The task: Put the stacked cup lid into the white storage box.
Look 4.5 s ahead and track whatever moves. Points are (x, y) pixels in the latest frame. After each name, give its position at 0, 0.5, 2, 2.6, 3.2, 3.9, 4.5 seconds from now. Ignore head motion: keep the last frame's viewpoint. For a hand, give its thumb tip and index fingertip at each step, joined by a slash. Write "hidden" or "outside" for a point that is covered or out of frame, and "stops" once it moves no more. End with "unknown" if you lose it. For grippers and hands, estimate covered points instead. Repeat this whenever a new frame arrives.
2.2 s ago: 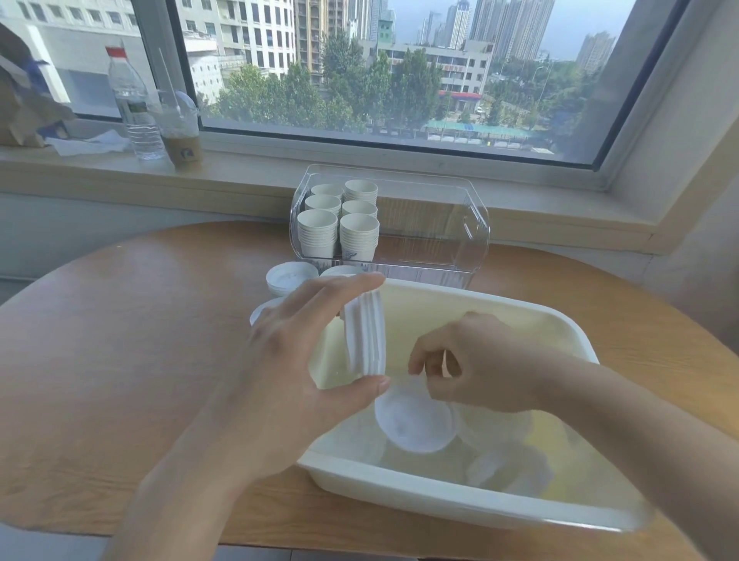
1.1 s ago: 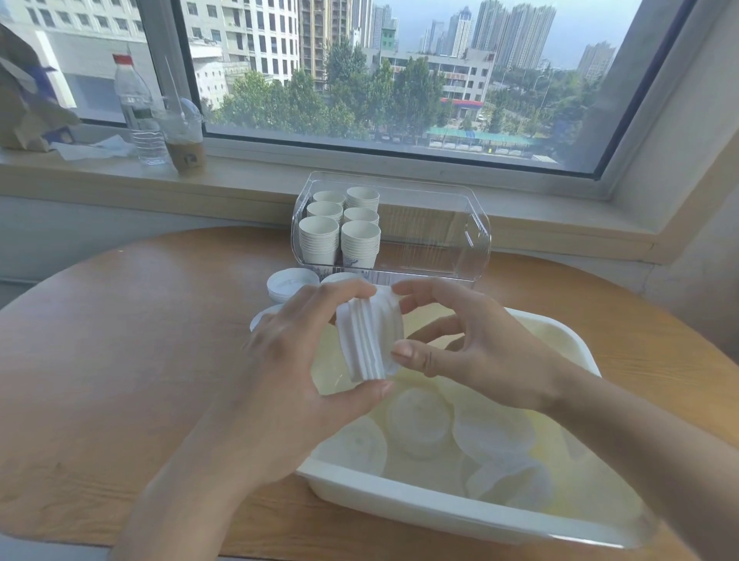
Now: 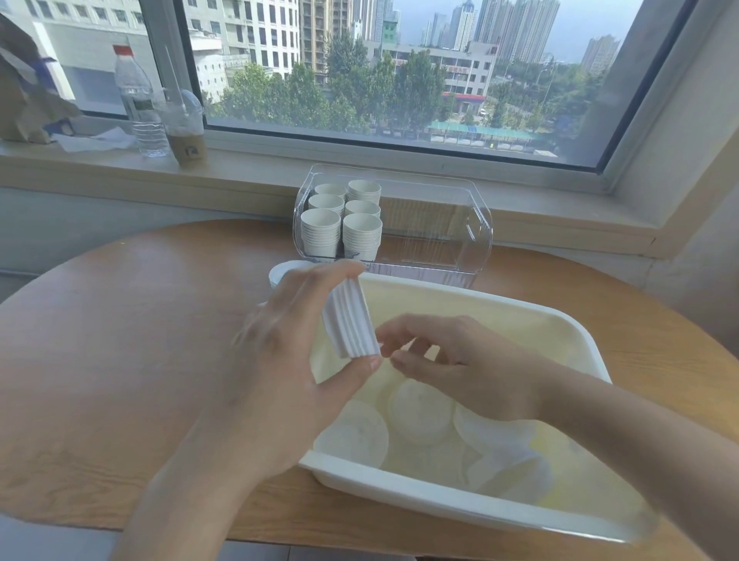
tall stack of white cup lids: (351, 319) (353, 322) (363, 325) (371, 332) (374, 330) (385, 306) (392, 324)
white cup lid: (353, 435) (353, 435) (384, 318) (391, 330) hidden hidden hidden
white cup lid: hidden hidden hidden hidden hidden (467, 376) (432, 297)
left hand: (376, 365)/(367, 276) (376, 371)/(373, 279) (386, 380)/(379, 284) (397, 389)/(395, 291) (400, 383)/(393, 286) (420, 357)/(400, 260) (429, 373)/(406, 273)
right hand: (393, 350)/(375, 343) (399, 429)/(370, 430) (396, 357)/(385, 285) (405, 362)/(389, 287) (484, 381)/(458, 359) (475, 368)/(463, 360) (449, 327)/(445, 332)

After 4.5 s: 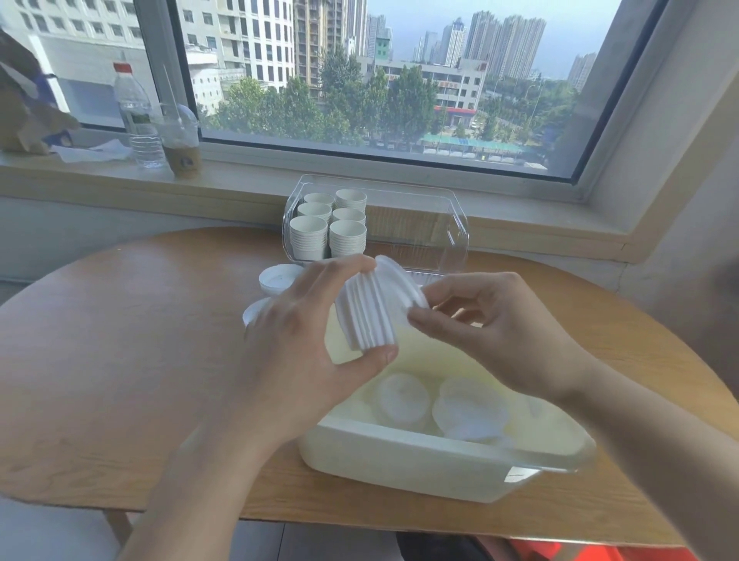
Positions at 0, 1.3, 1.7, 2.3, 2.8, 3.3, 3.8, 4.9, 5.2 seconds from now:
white cup lid: (400, 289) (386, 321) hidden hidden hidden hidden hidden hidden hidden
white cup lid: (473, 409) (473, 409) (473, 409) (432, 344) (397, 320) (393, 307) hidden hidden hidden
white cup lid: hidden hidden hidden (455, 411) (455, 411) (455, 411) (455, 411) (447, 394) (425, 320)
left hand: (395, 355)/(376, 268) (397, 372)/(388, 272) (393, 368)/(384, 275) (396, 373)/(382, 278) (395, 373)/(381, 277) (395, 371)/(379, 273) (395, 373)/(380, 271) (397, 377)/(382, 282) (397, 376)/(376, 282)
right hand: (414, 314)/(412, 320) (397, 342)/(378, 277) (456, 392)/(431, 369) (437, 313)/(437, 320) (398, 309)/(390, 286) (404, 336)/(388, 277) (399, 343)/(380, 281) (438, 413)/(411, 359) (422, 330)/(418, 285)

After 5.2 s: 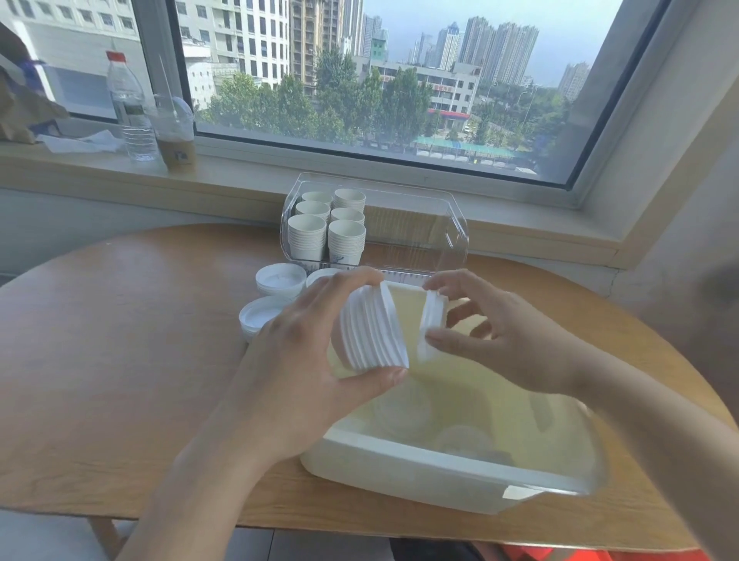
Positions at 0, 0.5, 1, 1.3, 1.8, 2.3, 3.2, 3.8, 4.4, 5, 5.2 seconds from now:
tall stack of white cup lids: (371, 329) (370, 326) (369, 326) (372, 326) (367, 324) (350, 308) (342, 305) (350, 310) (351, 312) (360, 314) (363, 322)
white cup lid: (431, 324) (417, 285) (400, 306) (398, 318) hidden hidden hidden hidden hidden hidden hidden
white cup lid: (403, 408) (403, 408) (403, 408) (403, 408) (403, 408) (403, 408) (388, 367) (434, 275) (377, 298) (375, 297) (380, 312)
left hand: (404, 380)/(383, 284) (405, 378)/(384, 281) (401, 377)/(386, 281) (404, 377)/(389, 281) (403, 366)/(386, 271) (386, 356)/(363, 255) (379, 350)/(358, 252) (386, 359)/(362, 260) (392, 356)/(366, 261) (391, 366)/(375, 266) (395, 368)/(381, 267)
right hand: (429, 334)/(423, 288) (427, 323)/(448, 319) (406, 340)/(408, 296) (405, 368)/(398, 279) (407, 370)/(392, 276) (408, 421)/(368, 365) (400, 395)/(371, 336) (441, 285)/(437, 239) (392, 335)/(395, 328) (396, 346)/(389, 270) (394, 359)/(384, 281)

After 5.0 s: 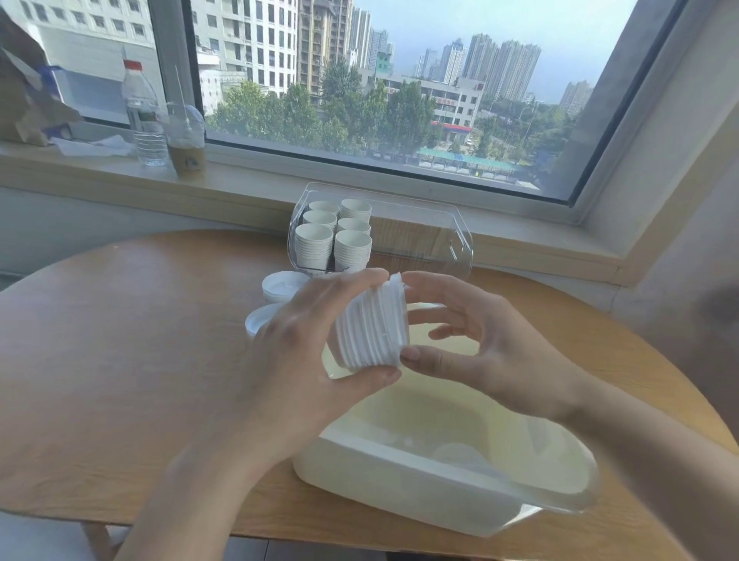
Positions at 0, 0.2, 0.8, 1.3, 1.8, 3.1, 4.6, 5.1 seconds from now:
tall stack of white cup lids: (371, 326) (374, 333) (394, 367) (397, 360) (395, 335) (394, 337) (385, 343) (382, 347)
white cup lid: (398, 315) (406, 330) hidden hidden hidden hidden hidden hidden
white cup lid: hidden hidden (486, 484) (465, 412) (464, 326) (426, 329) hidden hidden
white cup lid: hidden hidden hidden (401, 436) (401, 436) (401, 436) (458, 357) (417, 342)
left hand: (400, 379)/(386, 279) (404, 381)/(392, 280) (412, 412)/(412, 316) (420, 406)/(411, 307) (421, 378)/(402, 284) (411, 389)/(410, 290) (400, 394)/(399, 302) (406, 394)/(402, 302)
right hand: (405, 359)/(399, 283) (404, 372)/(394, 293) (458, 461)/(427, 415) (458, 386)/(444, 387) (482, 305)/(483, 298) (430, 373)/(416, 284) (481, 338)/(481, 343) (431, 345)/(416, 318)

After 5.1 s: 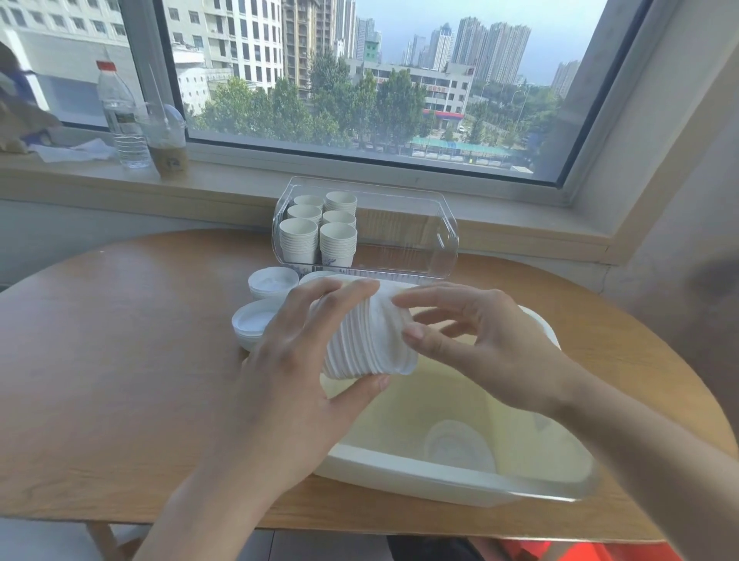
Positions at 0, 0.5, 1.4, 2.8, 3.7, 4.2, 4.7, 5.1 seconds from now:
tall stack of white cup lids: (358, 335) (363, 330) (365, 337) (364, 316) (363, 311) (366, 309) (355, 280) (353, 283)
white cup lid: (458, 448) (458, 448) (458, 448) (450, 316) (388, 298) (390, 300) hidden hidden
left hand: (384, 380)/(374, 290) (388, 377)/(374, 287) (401, 384)/(385, 285) (390, 362)/(378, 269) (399, 350)/(379, 267) (393, 359)/(380, 267) (385, 328)/(346, 235) (378, 334)/(334, 234)
right hand: (405, 331)/(393, 306) (397, 363)/(398, 273) (391, 378)/(384, 277) (459, 299)/(462, 288) (389, 351)/(397, 271) (376, 366)/(386, 263) (383, 320)/(386, 224) (372, 326)/(375, 225)

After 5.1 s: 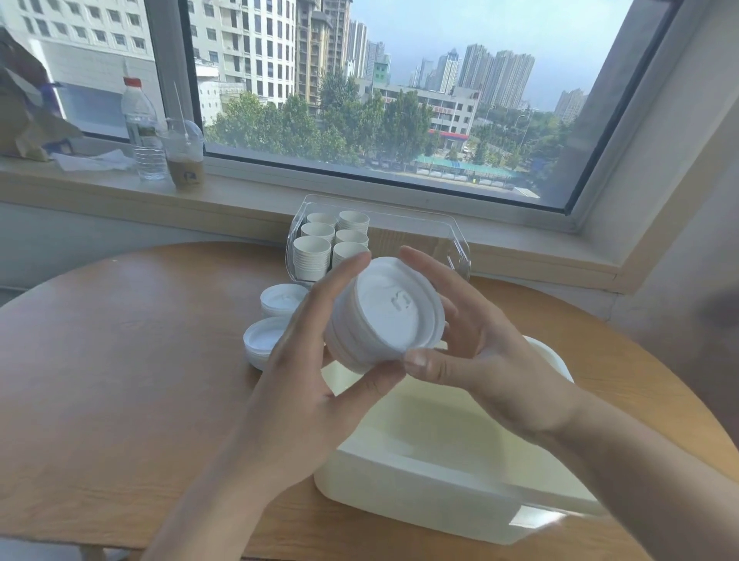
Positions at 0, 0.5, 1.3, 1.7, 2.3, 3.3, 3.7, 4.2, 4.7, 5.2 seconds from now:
tall stack of white cup lids: (385, 316) (397, 329) (385, 398) (369, 389) stops
short stack of white cup lids: (266, 342) (266, 342) (266, 342) (266, 342) (266, 342) (262, 340) (267, 284) (370, 314) (393, 344) (435, 402)
left hand: (402, 366)/(362, 263) (359, 362)/(342, 274) (321, 347)/(333, 325) (327, 346)/(333, 328) (288, 341)/(270, 300) (284, 359)/(241, 312) (302, 327)/(246, 246) (402, 366)/(357, 268) (406, 387)/(378, 291) (324, 343)/(325, 299)
right hand: (397, 358)/(401, 254) (407, 364)/(404, 278) (379, 423)/(375, 344) (369, 406)/(366, 343) (344, 326)/(351, 285) (327, 338)/(335, 298) (345, 300)/(338, 250) (408, 319)/(387, 273) (421, 374)/(398, 320) (444, 415)/(434, 379)

